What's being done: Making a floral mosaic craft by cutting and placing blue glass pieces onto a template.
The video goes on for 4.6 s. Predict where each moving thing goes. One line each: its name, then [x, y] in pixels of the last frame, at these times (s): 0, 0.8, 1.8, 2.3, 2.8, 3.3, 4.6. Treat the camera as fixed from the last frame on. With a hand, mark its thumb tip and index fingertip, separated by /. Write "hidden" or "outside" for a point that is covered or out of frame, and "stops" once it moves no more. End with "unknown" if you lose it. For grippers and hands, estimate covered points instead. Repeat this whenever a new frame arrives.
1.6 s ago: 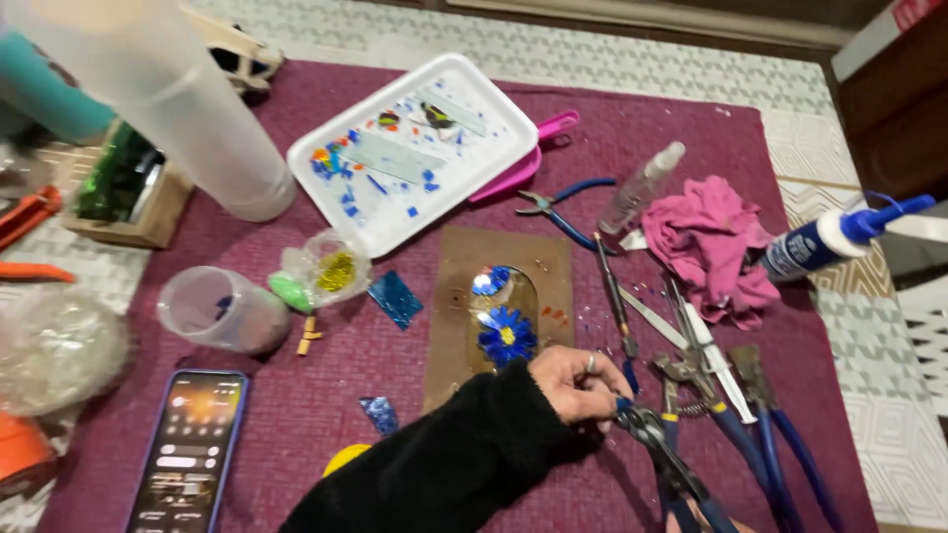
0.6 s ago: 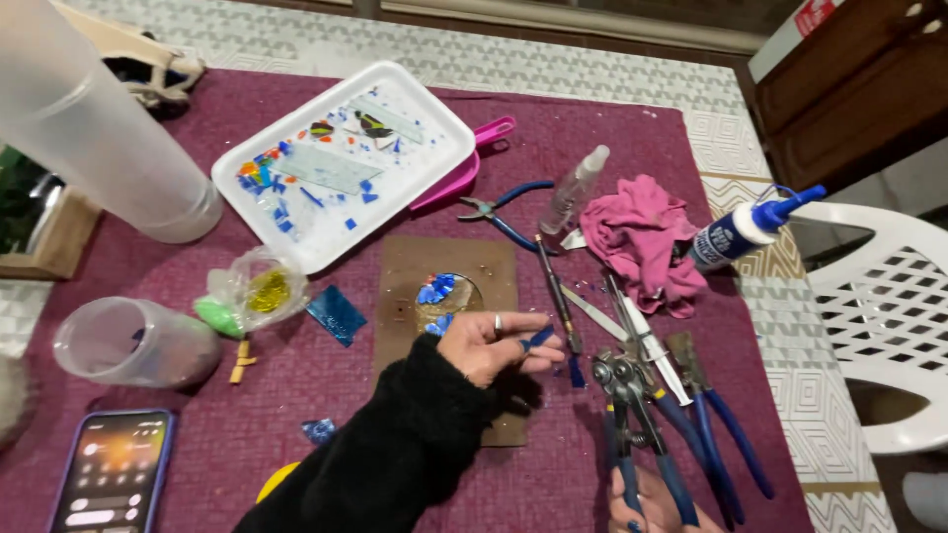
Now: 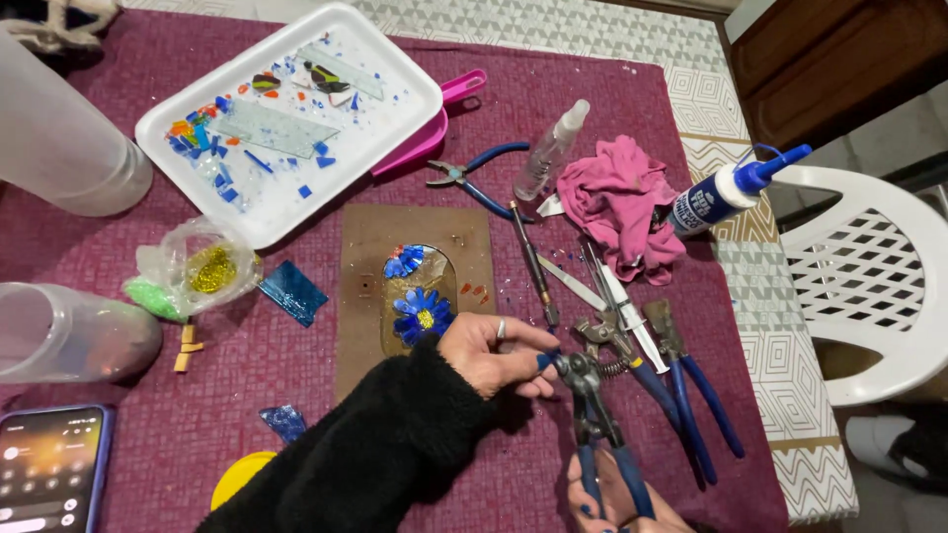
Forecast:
wheeled glass nippers with dark blue handles: [595, 419] [580, 419] [576, 414] stops
right hand: outside/[574, 470] outside/[555, 467] outside/[560, 478] [622, 520]/[565, 470] [605, 526]/[559, 463] [629, 526]/[551, 461] outside/[552, 474]

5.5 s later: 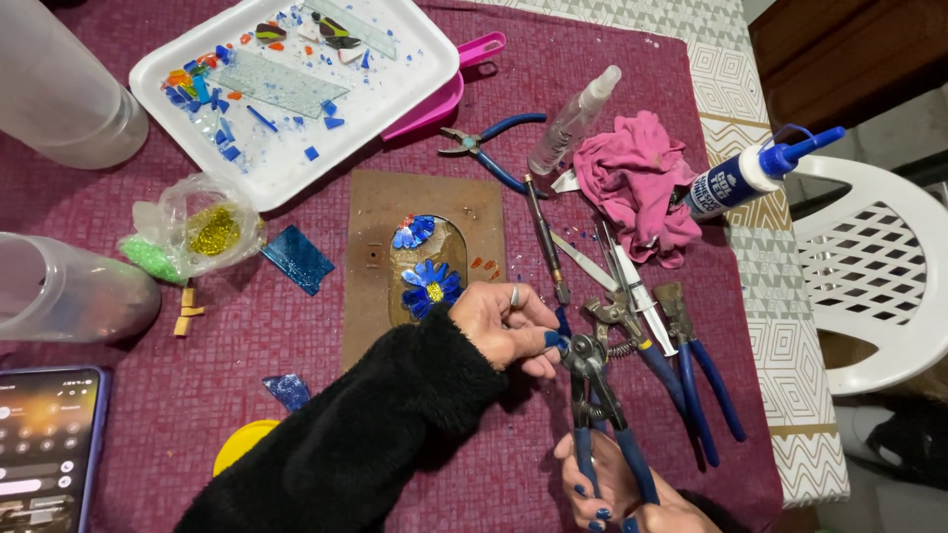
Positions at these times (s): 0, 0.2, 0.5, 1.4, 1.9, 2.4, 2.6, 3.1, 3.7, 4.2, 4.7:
right hand: [610, 478]/[556, 448] [610, 462]/[560, 451] [619, 504]/[562, 454] outside/[559, 457] [631, 532]/[561, 462] [613, 514]/[561, 462] [590, 457]/[552, 458] [627, 516]/[558, 468] [641, 512]/[570, 450] [632, 509]/[571, 442] [638, 522]/[561, 449]

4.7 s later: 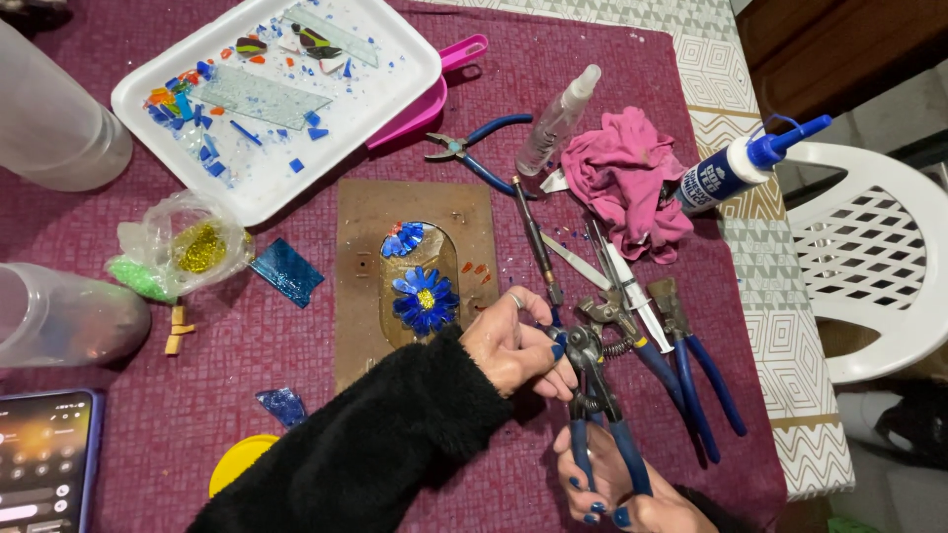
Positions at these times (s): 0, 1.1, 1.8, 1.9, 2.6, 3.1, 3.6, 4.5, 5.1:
left hand: [547, 351]/[544, 322] [545, 363]/[546, 330] [545, 366]/[545, 331] [545, 366]/[545, 330] [556, 351]/[555, 328] [556, 348]/[558, 338] [557, 351]/[547, 328] stops
right hand: [637, 521]/[560, 450] outside/[556, 459] [593, 477]/[557, 462] [609, 512]/[559, 463] [587, 443]/[564, 447] [635, 475]/[566, 445] [589, 445]/[560, 447] [602, 477]/[561, 447] [572, 438]/[555, 447]

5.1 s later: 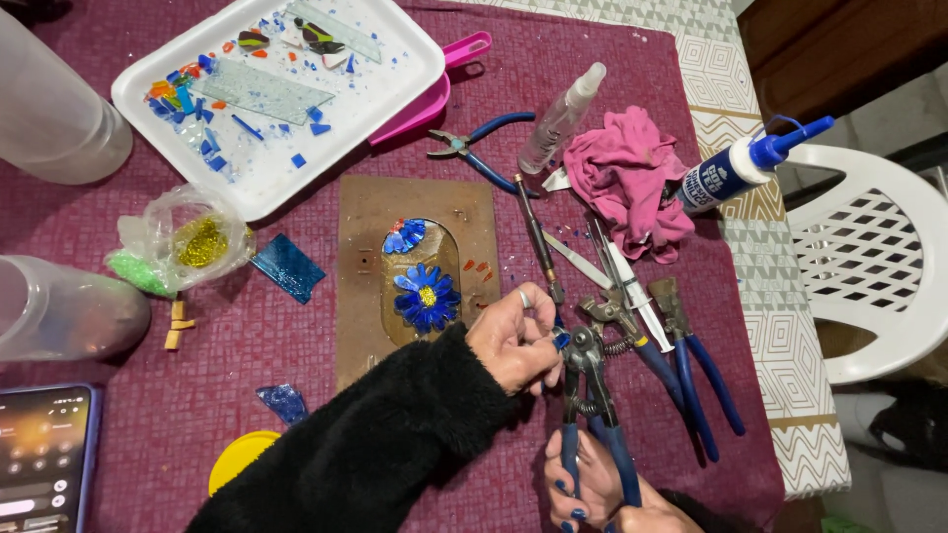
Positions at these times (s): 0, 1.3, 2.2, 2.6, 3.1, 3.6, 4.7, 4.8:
wheeled glass nippers with dark blue handles: [590, 395] [594, 402] [593, 404] [593, 404] [593, 406] [600, 404] [622, 374] [622, 374]
small blue glass petal piece: [561, 339] [562, 347] [558, 352] [558, 352] [557, 352] [562, 347] [556, 305] [556, 305]
left hand: [560, 351]/[548, 328] [553, 356]/[543, 328] [553, 363]/[540, 335] [552, 364]/[540, 336] [554, 365]/[539, 334] [554, 360]/[544, 331] [529, 286]/[564, 282] [529, 287]/[563, 282]
right hand: [571, 439]/[554, 447] [578, 452]/[561, 466] [618, 501]/[572, 478] outside/[564, 464] [585, 453]/[553, 456] [633, 527]/[568, 461] [630, 481]/[586, 427] [631, 482]/[586, 425]

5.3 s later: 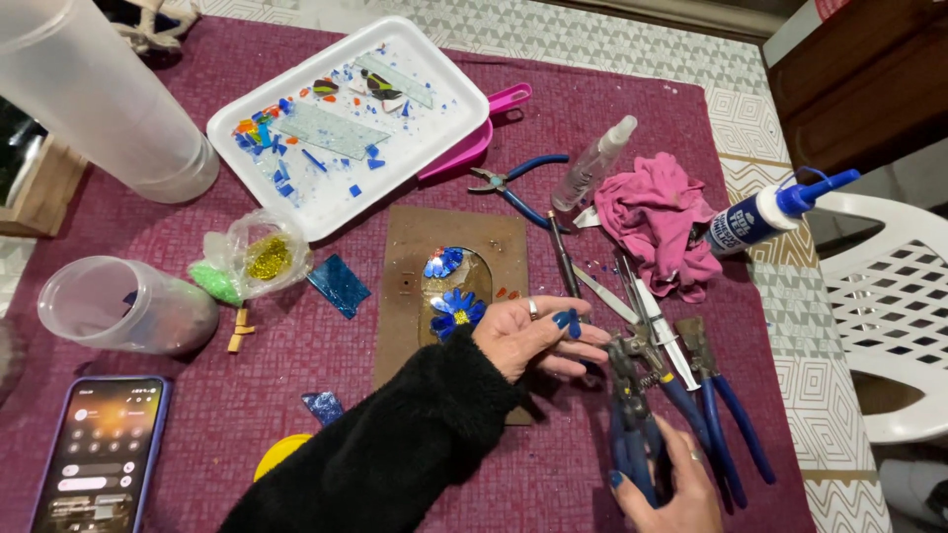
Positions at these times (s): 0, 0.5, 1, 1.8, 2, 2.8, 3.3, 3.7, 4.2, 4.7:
wheeled glass nippers with dark blue handles: [631, 406] [632, 400] [627, 397] [603, 406] stops
small blue glass petal piece: [573, 326] [585, 338] [591, 357] [550, 304] [495, 263] [456, 292] [473, 291] [464, 300] stops
left hand: [559, 316]/[583, 307] [575, 340]/[596, 324] [585, 360]/[585, 343] [526, 311]/[537, 300] [463, 269]/[471, 257] [433, 272]/[412, 238] [367, 277]/[355, 251] [388, 293]/[389, 250] [388, 301]/[390, 252] [402, 316]/[397, 242]
right hand: [622, 481]/[646, 420] [611, 456]/[675, 393] [607, 459]/[671, 390] [614, 475]/[675, 407] [621, 452]/[637, 388] [447, 285]/[437, 253] [473, 278]/[462, 268] [456, 288]/[447, 278] [452, 283]/[443, 272] [487, 312]/[479, 291]

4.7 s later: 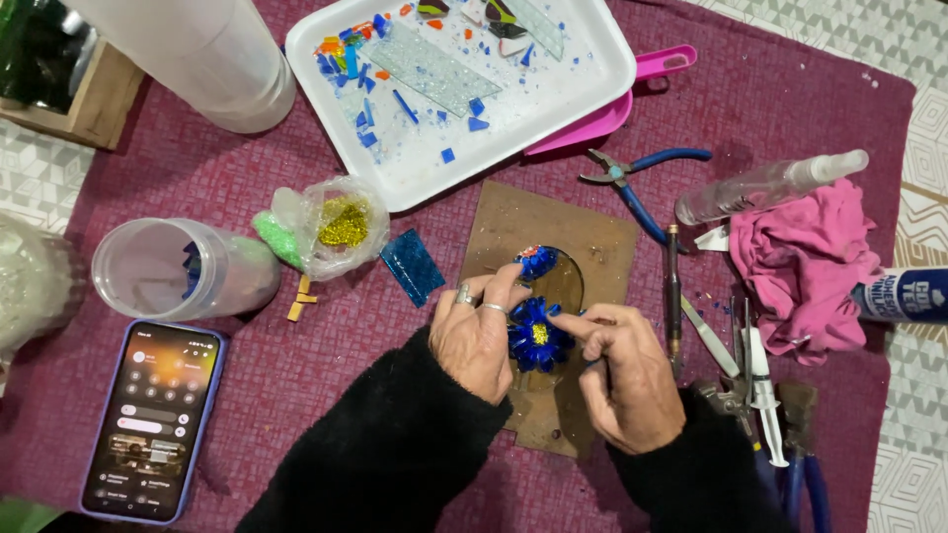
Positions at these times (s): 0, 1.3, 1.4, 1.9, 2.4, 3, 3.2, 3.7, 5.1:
wheeled glass nippers with dark blue handles: [673, 454] [673, 454] [673, 454] [673, 454] [673, 454] [685, 449] [750, 463] [821, 513] [728, 475]
dark blue glass shard: [691, 421] [691, 421] [691, 421] [691, 421] [691, 421] [691, 421] [691, 421] hidden [708, 411]
left hand: [494, 339]/[513, 260] [488, 341]/[508, 261] [488, 341]/[506, 261] [476, 327]/[494, 253] [570, 423]/[596, 400] [573, 454]/[613, 430] [595, 448]/[633, 422] [693, 433]/[686, 399] [668, 419]/[692, 375]
right hand: [595, 361]/[598, 345] [582, 369]/[586, 351] [587, 369]/[592, 350] [712, 439]/[722, 411] outside/[754, 487] outside/[791, 490] outside/[801, 507] outside outside

